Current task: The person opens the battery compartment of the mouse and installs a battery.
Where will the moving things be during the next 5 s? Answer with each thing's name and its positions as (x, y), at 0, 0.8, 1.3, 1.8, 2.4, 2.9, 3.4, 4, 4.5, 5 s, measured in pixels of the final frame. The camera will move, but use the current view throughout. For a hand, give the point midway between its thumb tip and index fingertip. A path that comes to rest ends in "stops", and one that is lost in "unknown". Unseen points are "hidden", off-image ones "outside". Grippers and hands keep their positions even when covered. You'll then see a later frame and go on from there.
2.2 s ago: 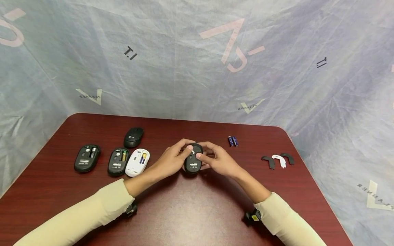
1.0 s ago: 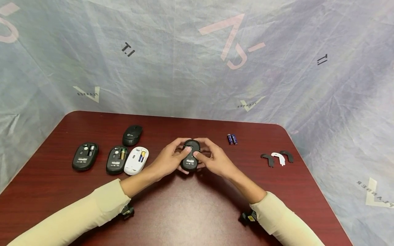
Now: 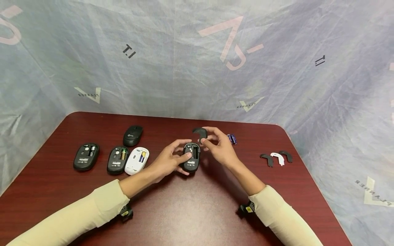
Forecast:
black battery cover: (201, 133) (230, 154) (250, 157) (255, 158) stops
blue AA battery: (234, 139) (234, 139) (234, 139) (234, 139) (234, 139) (234, 138) (235, 135) (240, 134) (237, 138) (220, 143)
right hand: (202, 135) (233, 154) (253, 158) (258, 157) (239, 140) (236, 139) (235, 136) (240, 132) (237, 135) (220, 141)

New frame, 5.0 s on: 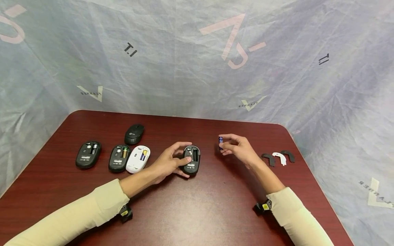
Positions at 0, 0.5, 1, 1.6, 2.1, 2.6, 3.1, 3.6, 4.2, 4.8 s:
black wireless mouse: (191, 160) (191, 160) (191, 160) (189, 161) (186, 167) (187, 167) (184, 163) (175, 166) (164, 166) (163, 165)
blue AA battery: (221, 142) (202, 146) (195, 154) (194, 156) (192, 163) (191, 161) (188, 158) (180, 161) (169, 161) (168, 160)
left hand: (191, 152) (191, 152) (191, 151) (191, 149) (190, 152) (189, 152) (185, 151) (176, 155) (167, 156) (156, 137)
right hand: (221, 140) (202, 145) (195, 149) (195, 151) (192, 156) (191, 155) (189, 153) (181, 159) (171, 159) (171, 146)

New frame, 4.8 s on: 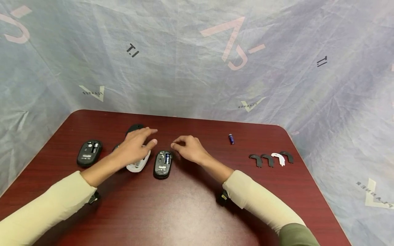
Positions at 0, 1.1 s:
left hand: (157, 136) (131, 133)
right hand: (171, 146) (135, 136)

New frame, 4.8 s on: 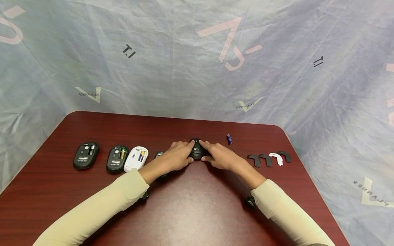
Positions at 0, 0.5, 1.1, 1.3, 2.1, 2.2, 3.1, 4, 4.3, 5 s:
black battery cover: hidden hidden (195, 140) (194, 141) (194, 142) (193, 142) (209, 135) (237, 158) stops
left hand: (194, 151) (194, 145) (193, 141) (193, 141) (193, 141) (193, 140) (192, 143) (193, 145) stops
right hand: (201, 150) (201, 145) (199, 145) (198, 143) (193, 145) (193, 144) (209, 137) (238, 158) (240, 161) (241, 148)

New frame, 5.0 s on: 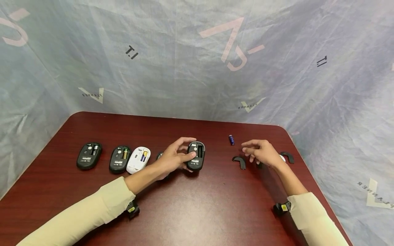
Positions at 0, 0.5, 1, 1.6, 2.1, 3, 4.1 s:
blue AA battery: (231, 140) (231, 140) (231, 138) (225, 137) (209, 142) (200, 151) (199, 156)
right hand: (243, 148) (238, 138) (229, 138) (224, 136) (209, 138) (200, 148) (200, 148)

